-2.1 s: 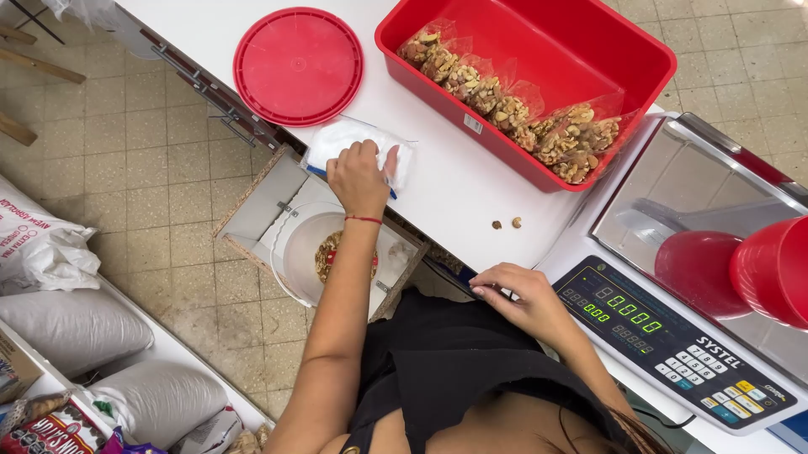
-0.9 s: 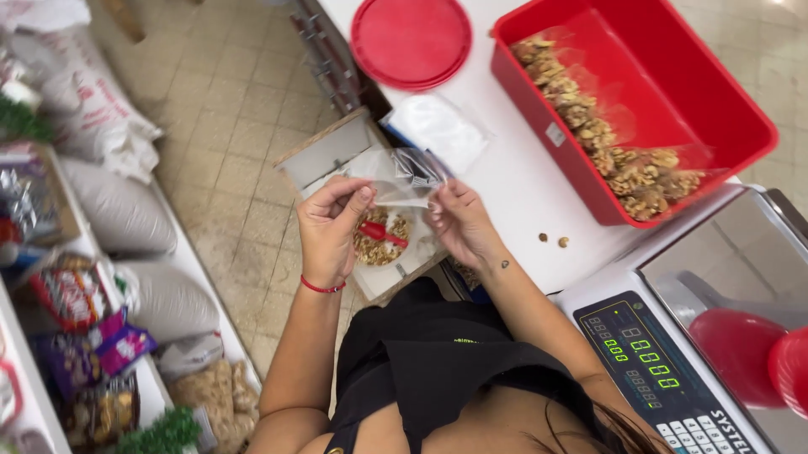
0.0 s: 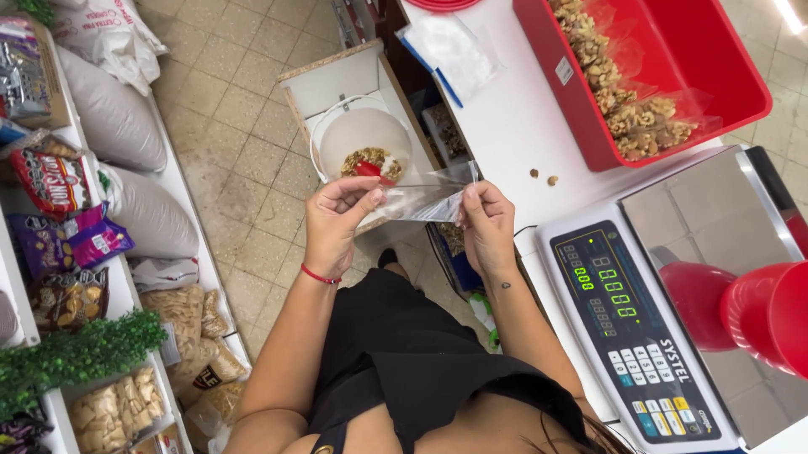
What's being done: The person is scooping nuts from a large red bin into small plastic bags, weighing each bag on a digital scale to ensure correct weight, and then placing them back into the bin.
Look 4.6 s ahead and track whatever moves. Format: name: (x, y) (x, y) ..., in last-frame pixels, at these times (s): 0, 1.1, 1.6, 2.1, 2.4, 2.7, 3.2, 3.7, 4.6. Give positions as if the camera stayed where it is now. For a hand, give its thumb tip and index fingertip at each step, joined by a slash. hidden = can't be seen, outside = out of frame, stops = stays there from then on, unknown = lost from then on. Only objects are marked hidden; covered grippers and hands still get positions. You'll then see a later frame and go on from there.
small clear plastic bag: (423, 199) (292, 175) (289, 171) (325, 149) (345, 125) (355, 134) (334, 140) (351, 139) (348, 159)
left hand: (383, 189)/(376, 175) (242, 161)/(245, 156) (252, 143)/(260, 150) (290, 128)/(295, 132) (307, 110)/(316, 106) (353, 135)/(358, 101) (349, 97)/(367, 96) (354, 119)/(360, 112) (349, 134)/(353, 139)
right hand: (469, 185)/(463, 200) (340, 158)/(340, 163) (347, 159)/(328, 178) (378, 133)/(369, 151) (389, 113)/(381, 128) (367, 119)/(359, 129) (357, 104)/(357, 109) (358, 108)/(355, 131) (373, 129)/(364, 146)

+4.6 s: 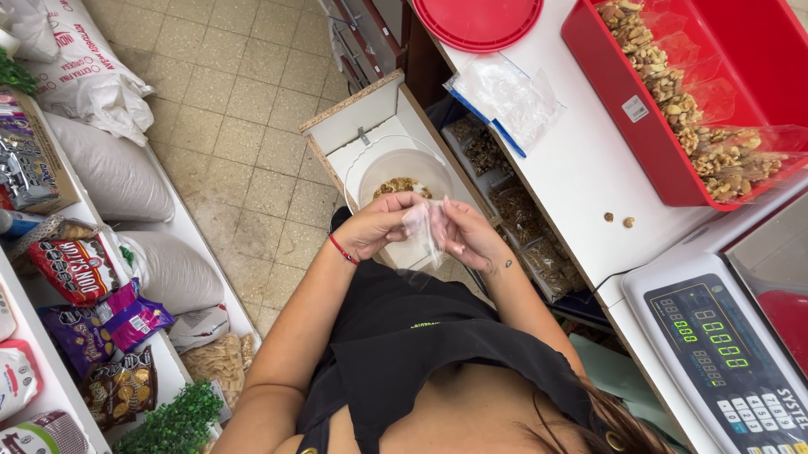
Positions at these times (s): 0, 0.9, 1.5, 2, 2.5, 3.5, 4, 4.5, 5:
small clear plastic bag: (422, 235) (436, 231) (358, 187) hidden hidden hidden (493, 142) (488, 168) (519, 200)
translucent plastic bucket of nuts: (401, 187) (401, 187) (407, 193) (416, 208) (415, 200) (434, 268) (423, 261) (400, 284) (412, 292)
red plastic scoop: (401, 214) (401, 214) (400, 195) (402, 207) (407, 182) (441, 250) (450, 231) (423, 255) (431, 296)
left hand: (422, 211)/(426, 214) (429, 202)/(432, 209) (363, 187)/(357, 184) (372, 183)/(364, 186) (378, 168)/(364, 168) (426, 194)/(391, 180) (509, 165)/(437, 156) (482, 189)/(476, 168) (500, 212)/(497, 204)
right hand: (443, 197)/(435, 217) (460, 207)/(455, 218) (413, 215)/(413, 211) (411, 223)/(419, 221) (432, 202)/(428, 201) (484, 257)/(494, 260) (479, 240)/(482, 233) (453, 263)/(456, 253) (462, 325)/(464, 311)

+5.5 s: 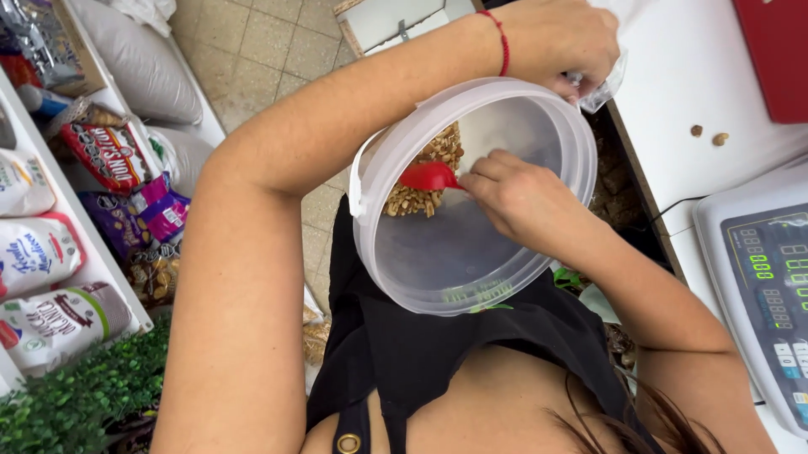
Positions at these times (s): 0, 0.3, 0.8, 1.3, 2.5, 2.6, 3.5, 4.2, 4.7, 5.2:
small clear plastic bag: (603, 83) (608, 81) (648, 80) (646, 64) (652, 91) (659, 81) outside (655, 12) (679, 66) (713, 82)
translucent plastic bucket of nuts: (472, 195) (473, 193) (496, 185) (500, 173) (512, 184) (512, 181) (480, 174) (470, 173) (492, 187) (519, 188)
red plastic scoop: (432, 177) (409, 188) (431, 171) (455, 143) (463, 211) (463, 213) (544, 185) (563, 175) (688, 171) (771, 134)
left hand: (573, 98)/(578, 92) (577, 95)/(579, 91) (616, 92)/(619, 92) (608, 65)/(608, 75) (603, 75)/(612, 70) (620, 69)/(618, 79) outside/(632, 15) (613, 19)/(607, 20) (647, 72)/(642, 70) (693, 82)/(693, 86)
right hand: (470, 190)/(466, 185) (454, 193)/(440, 189) (466, 171)/(467, 179) (512, 159)/(482, 149) (490, 225)/(475, 217) (494, 228)/(477, 224) (597, 198)/(591, 190) (661, 168)/(630, 170) outside/(781, 194) outside

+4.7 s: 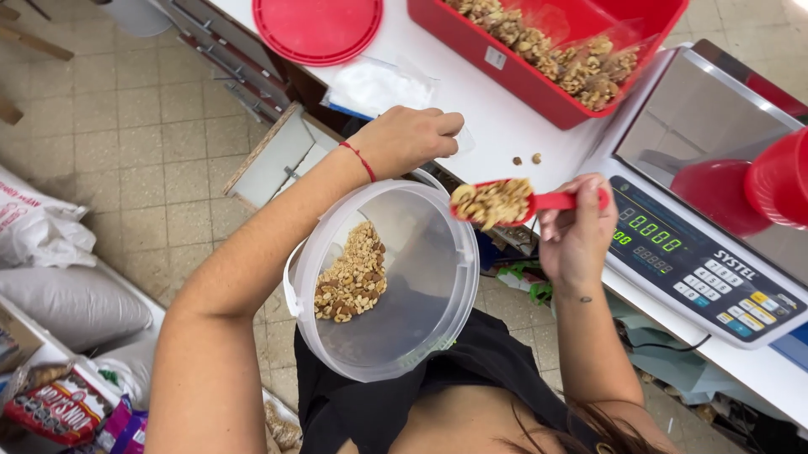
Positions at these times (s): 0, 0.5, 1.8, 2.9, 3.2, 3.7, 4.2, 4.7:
small clear plastic bag: (460, 139) (491, 135) (492, 124) (510, 100) (519, 85) (507, 63) (495, 61) (442, 118)
translucent plastic bucket of nuts: (385, 280) (408, 269) (415, 231) (417, 236) (419, 235) (410, 231) (404, 233) (395, 232)
red plastic scoop: (508, 203) (552, 147) (549, 77) (549, 64) (549, 45) (607, 42) (577, 120) (577, 100)
left hand: (443, 151)/(439, 151) (480, 140)/(482, 142) (491, 111)/(499, 110) (499, 105)/(508, 104) (501, 92)/(495, 95) (495, 76)/(486, 83) (473, 66)/(476, 68) (460, 95)/(455, 93)
right hand: (597, 182)/(572, 190) (622, 159)/(604, 165) (597, 74)/(583, 89) (576, 44)/(575, 65) (557, 21)/(568, 41) (685, 29)/(662, 49) (498, 99)/(510, 107) (482, 138)/(484, 134)

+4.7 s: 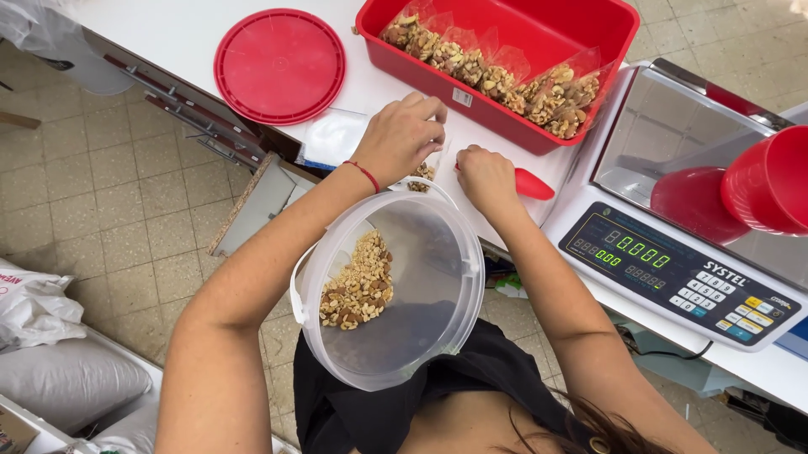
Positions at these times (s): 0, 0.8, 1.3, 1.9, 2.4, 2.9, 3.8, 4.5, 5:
small clear plastic bag: (423, 170) (425, 172) (440, 175) (446, 178) (440, 183) (449, 185) (458, 186) (459, 184) (458, 166)
translucent plastic bucket of nuts: (391, 290) (386, 287) (385, 286) (383, 292) (391, 294) (413, 289) (420, 285) (417, 285) (407, 285)
red plastic scoop: (530, 184) (530, 184) (530, 184) (530, 184) (531, 259) (405, 244) (401, 303) (388, 298) (441, 257)
left hand: (438, 146)/(432, 146) (437, 154)/(433, 156) (436, 172)/(433, 169) (444, 185)/(437, 183) (440, 168)/(425, 171) (447, 161)/(458, 169) (442, 150)/(454, 167) (462, 151)/(457, 165) (455, 146)/(459, 149)
right hand: (465, 175)/(466, 172) (464, 156)/(451, 138) (458, 172)/(461, 170) (469, 170)/(468, 169) (597, 244)/(548, 248) (447, 261)/(414, 247) (419, 312)/(406, 308) (403, 309)/(387, 306) (483, 265)/(479, 258)

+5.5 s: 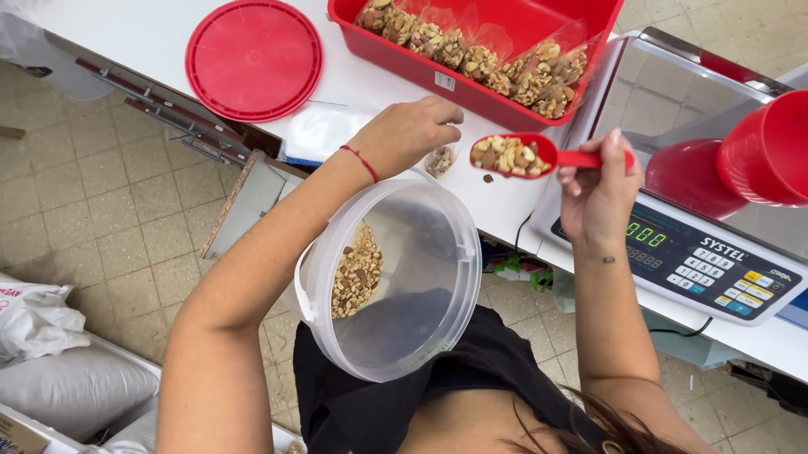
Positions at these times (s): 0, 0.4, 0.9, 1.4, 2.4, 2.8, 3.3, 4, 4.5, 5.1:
translucent plastic bucket of nuts: (391, 280) (392, 282) (395, 282) (397, 285) (406, 276) (409, 272) (416, 271) (404, 270) (389, 275) (389, 285)
red plastic scoop: (528, 156) (524, 119) (508, 116) (494, 110) (385, 273) (390, 287) (389, 312) (405, 268) (455, 210) (510, 115)
left hand: (444, 136)/(449, 142) (447, 143)/(457, 145) (444, 141)/(456, 141) (438, 141)/(453, 143) (411, 120)/(426, 138) (417, 118)/(436, 140) (426, 121)/(442, 143) (432, 131)/(432, 136) (424, 134)/(430, 133) (431, 145)/(447, 142)
right hand: (617, 133)/(585, 149) (604, 94)/(577, 112) (572, 75)/(557, 98) (509, 50)/(524, 86) (407, 288)/(411, 290) (409, 296)/(399, 289) (395, 326)/(381, 316) (440, 265)/(435, 264) (519, 184)/(501, 202) (599, 80)/(569, 104)

